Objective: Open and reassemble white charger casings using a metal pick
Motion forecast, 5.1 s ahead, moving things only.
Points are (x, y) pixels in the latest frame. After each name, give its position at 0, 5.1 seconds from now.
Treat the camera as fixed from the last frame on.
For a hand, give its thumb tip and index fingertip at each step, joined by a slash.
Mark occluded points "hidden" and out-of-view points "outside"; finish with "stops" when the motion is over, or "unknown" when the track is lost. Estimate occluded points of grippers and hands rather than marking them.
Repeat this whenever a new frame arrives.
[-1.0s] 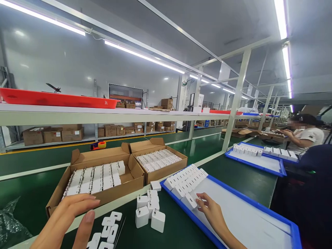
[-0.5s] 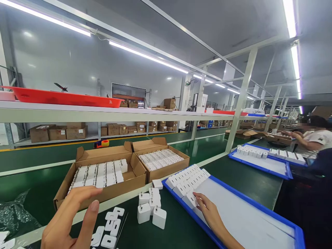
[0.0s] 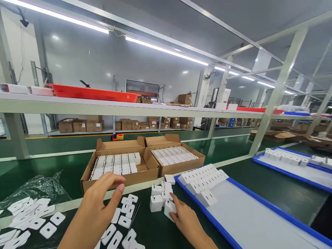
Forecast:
white charger casing: (170, 210) (140, 201)
left hand: (121, 182)/(123, 181) (140, 197)/(137, 189)

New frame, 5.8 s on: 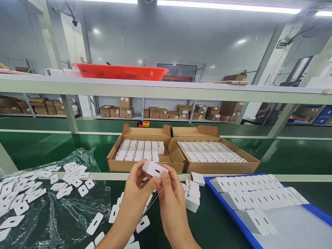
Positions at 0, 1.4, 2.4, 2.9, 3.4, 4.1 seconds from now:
white charger casing: (155, 171) (132, 213) (134, 218) (137, 225) (138, 228) (133, 224)
thin metal pick: (151, 203) (161, 244) (173, 224) (180, 240) outside hidden
left hand: (155, 170)/(145, 160) (132, 212)/(130, 197) (134, 216)/(131, 201) (139, 224)/(132, 206) (139, 231)/(131, 208) (136, 225)/(124, 207)
right hand: (163, 168)/(156, 166) (171, 223)/(153, 223) (167, 216)/(163, 218) unknown

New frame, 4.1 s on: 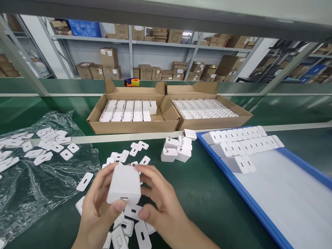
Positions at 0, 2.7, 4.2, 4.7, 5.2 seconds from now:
white charger casing: (169, 155) (169, 155) (126, 173) (141, 179) (139, 180)
white slotted charger end cap: hidden hidden (148, 166) (160, 200) (154, 196)
left hand: (127, 189)/(115, 167) (139, 199)/(146, 187) (121, 186)/(113, 169) (136, 192)/(145, 177) (134, 188)/(143, 175)
right hand: (138, 198)/(133, 165) (221, 161)/(220, 144) (154, 166)/(148, 168) (151, 189)/(155, 198) (147, 189)/(144, 181)

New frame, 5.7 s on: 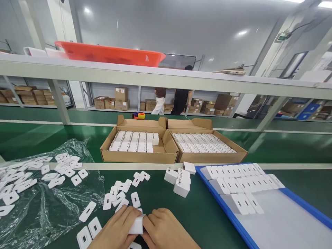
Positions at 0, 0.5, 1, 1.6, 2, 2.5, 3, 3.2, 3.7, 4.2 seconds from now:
white charger casing: (136, 225) (134, 226) (139, 227) (129, 220) (125, 225) (123, 226) (135, 214) (135, 218) (133, 212) (135, 220)
white slotted charger end cap: (145, 223) (143, 222) (143, 212) (132, 219) (129, 225) (124, 227) (135, 228) (136, 227) (134, 220) (135, 238)
left hand: (126, 230)/(142, 218) (129, 228)/(142, 218) (142, 228)/(142, 217) (129, 226)/(137, 221) (126, 220)/(132, 221) (119, 226)/(128, 216) (136, 221)/(134, 200) (136, 218)/(138, 205) (132, 215)/(135, 198) (130, 236)/(132, 205)
right hand: (146, 229)/(148, 231) (142, 229)/(146, 232) (147, 212)/(140, 217) (139, 222)/(126, 216) (135, 228)/(124, 221) (133, 222)/(129, 205) (138, 215)/(135, 204) (138, 214)/(136, 209) (139, 212)/(135, 204) (142, 233)/(137, 213)

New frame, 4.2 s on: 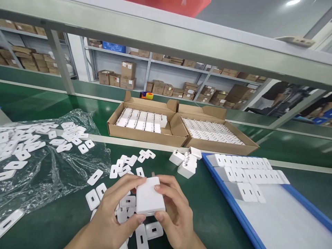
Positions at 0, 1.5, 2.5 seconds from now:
white charger casing: (150, 196) (147, 188) (140, 183)
thin metal pick: hidden (198, 228) (157, 180)
white slotted charger end cap: (151, 212) (149, 198) (142, 186)
left hand: (144, 208)/(147, 181) (142, 194)/(145, 177) (136, 183)/(136, 176)
right hand: (159, 209)/(153, 191) (171, 210)/(170, 211) (160, 182)/(156, 185)

